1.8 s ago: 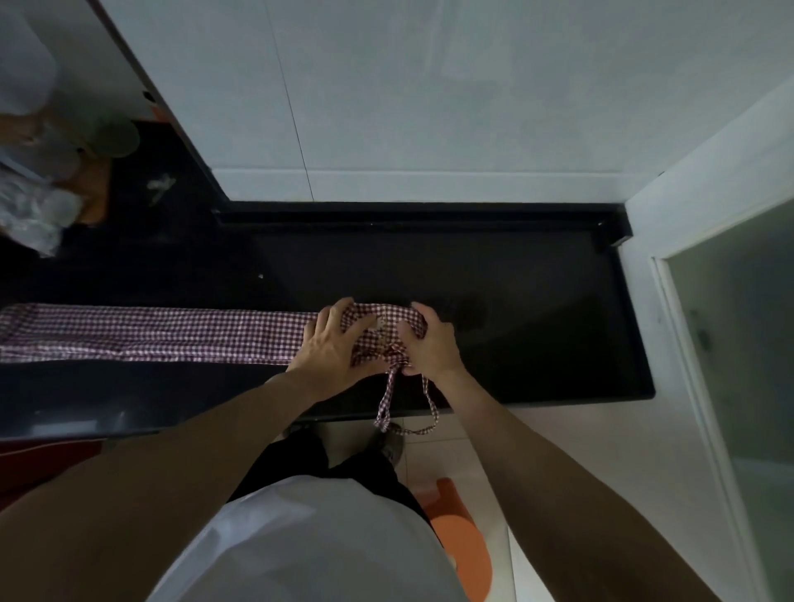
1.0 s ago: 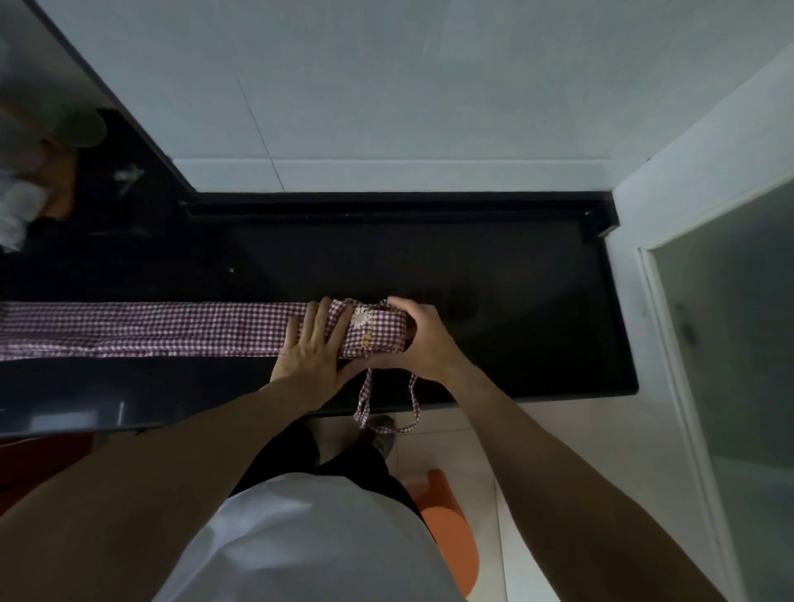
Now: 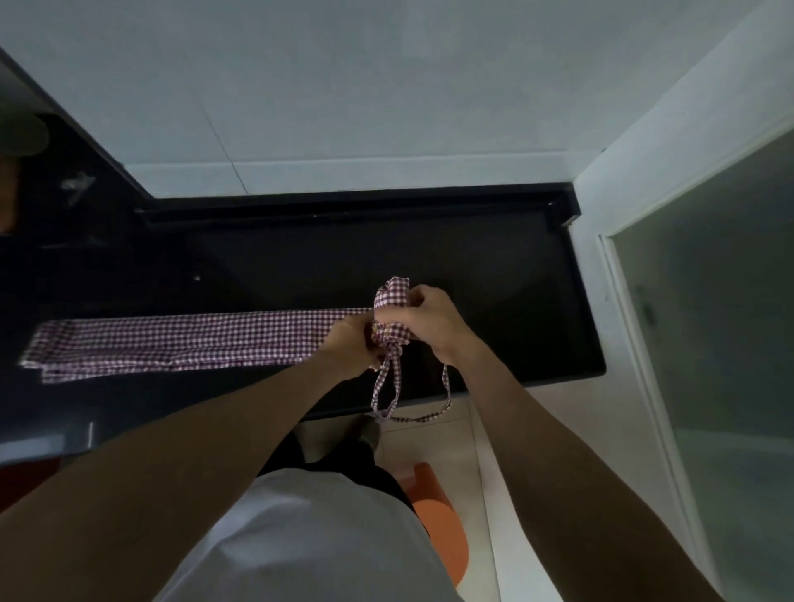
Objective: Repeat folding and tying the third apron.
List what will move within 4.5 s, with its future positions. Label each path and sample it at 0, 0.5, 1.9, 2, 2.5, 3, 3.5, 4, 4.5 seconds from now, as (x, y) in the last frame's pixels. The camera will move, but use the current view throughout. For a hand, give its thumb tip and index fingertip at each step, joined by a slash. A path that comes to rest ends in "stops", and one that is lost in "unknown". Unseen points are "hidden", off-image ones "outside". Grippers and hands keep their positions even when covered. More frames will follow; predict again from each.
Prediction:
purple and white checkered apron: (236, 339) (228, 345) (404, 316) (438, 289) (539, 230) (523, 190) (513, 146) (490, 164) (494, 173)
left hand: (382, 344)/(389, 329) (349, 304)/(350, 331) (455, 262)/(464, 232) (493, 249)/(483, 239) (511, 150)/(566, 191) (574, 134)/(586, 129) outside/(550, 82) (485, 197)/(510, 191) (475, 176)/(484, 188)
right hand: (374, 319)/(387, 304) (366, 324)/(349, 324) (464, 235)/(499, 183) (504, 192)/(546, 133) (555, 219)/(580, 148) (657, 144)/(661, 112) (532, 90)/(581, 42) (547, 153)/(555, 124) (540, 213)/(532, 158)

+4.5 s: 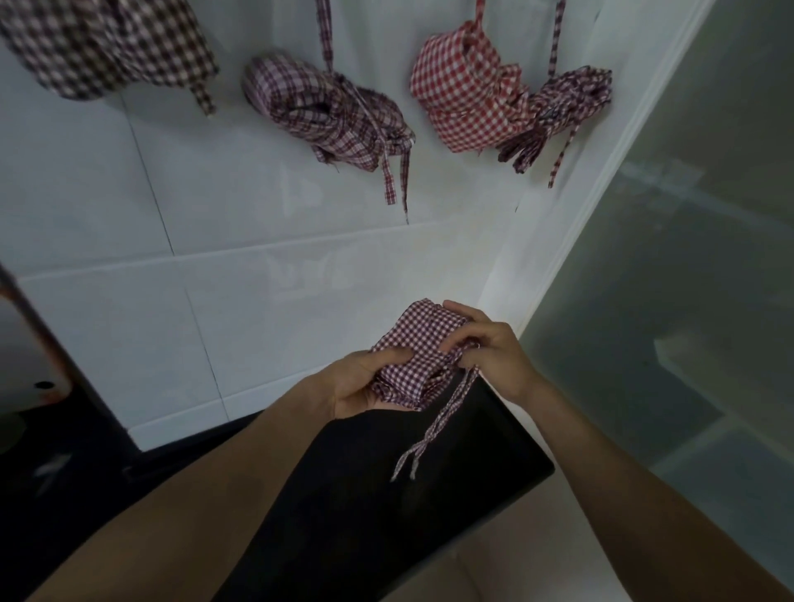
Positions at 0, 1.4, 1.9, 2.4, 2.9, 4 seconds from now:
purple and white checkered apron: (422, 353) (410, 426) (396, 373) (393, 361) (363, 502) (358, 515)
left hand: (414, 357)/(418, 361) (396, 416)/(396, 394) (377, 360)/(374, 368) (363, 361)/(382, 371) (367, 462)/(372, 460) (359, 498)/(355, 491)
right hand: (453, 365)/(438, 342) (411, 386)/(414, 384) (449, 344)/(419, 359) (403, 395)/(392, 414) (386, 426)/(399, 451) (361, 485)/(362, 499)

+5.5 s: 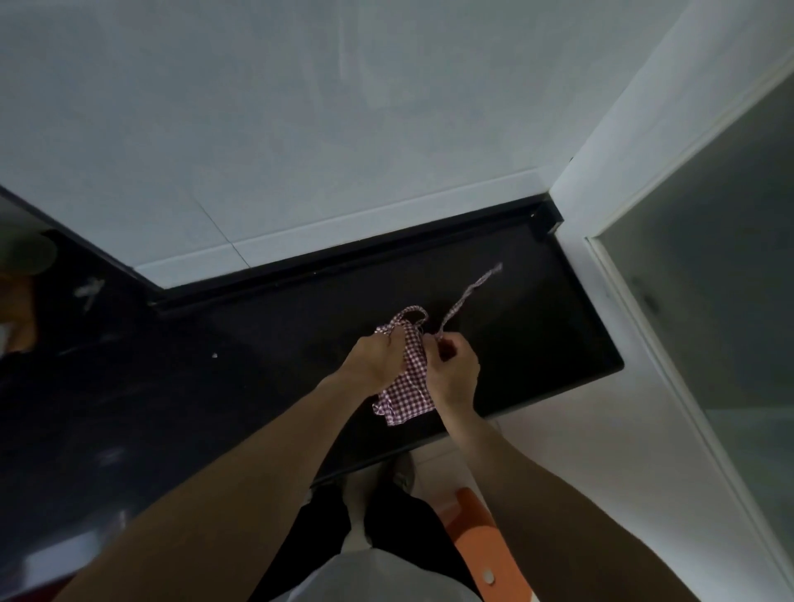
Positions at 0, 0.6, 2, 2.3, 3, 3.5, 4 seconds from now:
purple and white checkered apron: (407, 379) (396, 376) (385, 396) (386, 395) (370, 391) (371, 395) (376, 406)
left hand: (401, 328)/(403, 356) (399, 317)/(388, 348) (380, 370)/(378, 361) (374, 367)/(372, 340) (367, 364)/(369, 379) (371, 365)/(373, 378) (378, 362)/(374, 372)
right hand: (427, 337)/(428, 341) (389, 358)/(391, 362) (375, 365)/(374, 367) (382, 350)/(378, 371) (371, 374)/(389, 347) (369, 384)/(379, 383) (403, 355)/(415, 387)

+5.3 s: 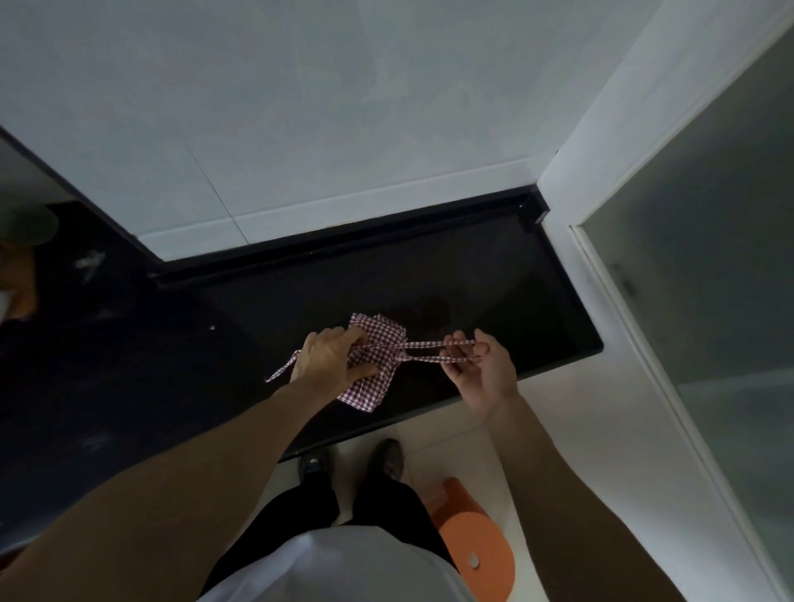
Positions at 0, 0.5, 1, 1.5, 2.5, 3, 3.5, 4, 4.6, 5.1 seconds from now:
purple and white checkered apron: (372, 360) (366, 355) (361, 365) (357, 359) (362, 347) (373, 367) (369, 373) (366, 368) (372, 373) (374, 378)
left hand: (375, 364)/(364, 336) (366, 357)/(353, 330) (349, 344)/(338, 347) (298, 347)/(288, 359) (338, 328)/(341, 344) (378, 322)/(382, 338) (401, 360)/(407, 359) (388, 339)/(389, 360) (382, 341)/(373, 328) (389, 350)/(392, 356)
right hand: (470, 334)/(463, 337) (432, 351)/(448, 330) (387, 353)/(395, 359) (414, 345)/(420, 352) (398, 343)/(405, 362) (397, 353)/(407, 366) (395, 344)/(391, 342) (384, 362)/(389, 352) (390, 354)/(397, 351) (392, 341)/(390, 335)

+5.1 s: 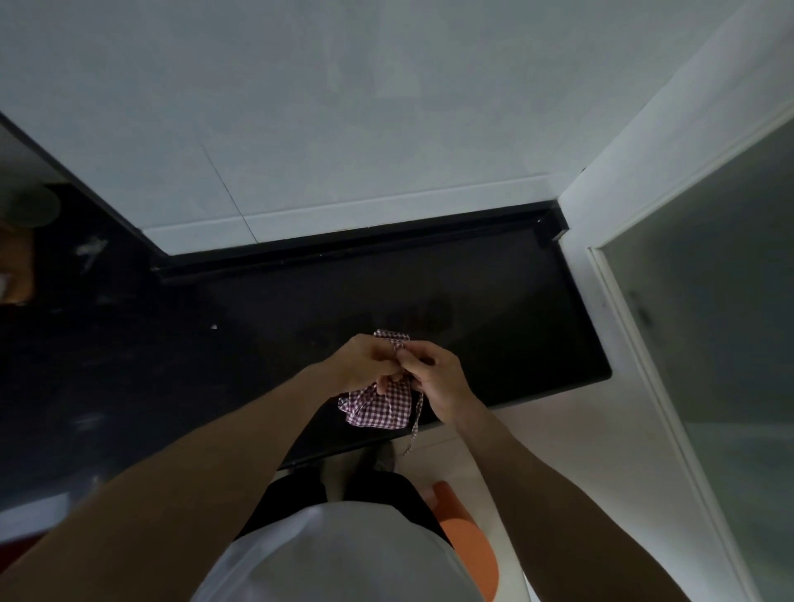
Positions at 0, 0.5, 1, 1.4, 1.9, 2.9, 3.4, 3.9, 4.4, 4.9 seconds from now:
purple and white checkered apron: (378, 395) (379, 391) (379, 381) (370, 385) (374, 381) (376, 369) (381, 377) (382, 336) (384, 347) (381, 345)
left hand: (395, 366)/(398, 373) (399, 361)/(393, 357) (392, 351)/(389, 349) (388, 338)/(374, 340) (387, 330)/(373, 338) (364, 320)/(354, 327) (378, 330)/(374, 344) (368, 304)/(368, 309) (370, 296)/(361, 326) (378, 295)/(368, 311)
right hand: (400, 358)/(398, 351) (394, 375)/(400, 367) (392, 363)/(399, 361) (383, 369)/(387, 362) (387, 369)/(393, 362) (403, 398)/(407, 401) (410, 347)/(402, 346) (440, 331)/(444, 352) (432, 321)/(432, 339) (424, 319)/(417, 331)

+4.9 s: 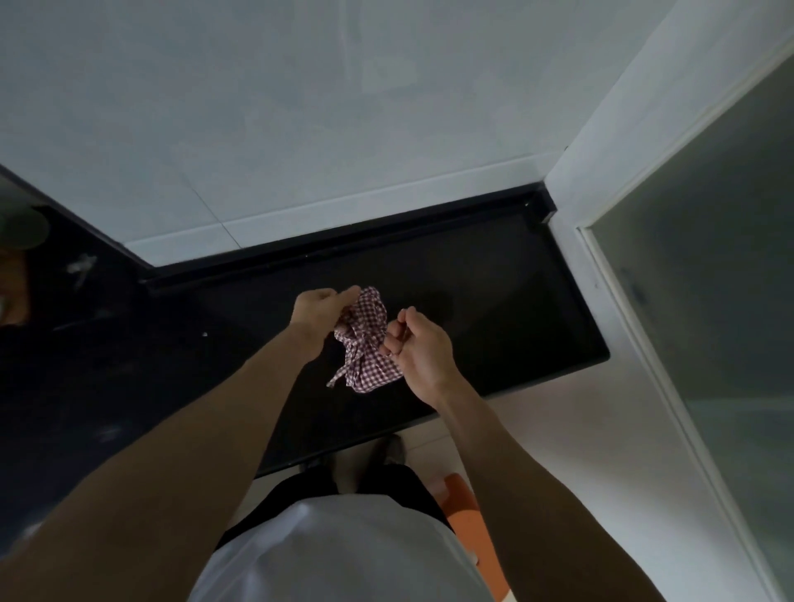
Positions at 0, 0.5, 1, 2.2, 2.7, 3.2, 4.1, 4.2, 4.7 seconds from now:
purple and white checkered apron: (366, 341) (356, 327) (344, 328) (455, 282) (556, 103) hidden hidden hidden hidden
left hand: (360, 291)/(352, 308) (335, 306)/(319, 296) (319, 290)/(321, 293) (498, 167)/(509, 193) outside unknown
right hand: (407, 312)/(399, 325) (385, 316)/(379, 326) (356, 303)/(348, 318) (526, 150)/(503, 124) outside unknown

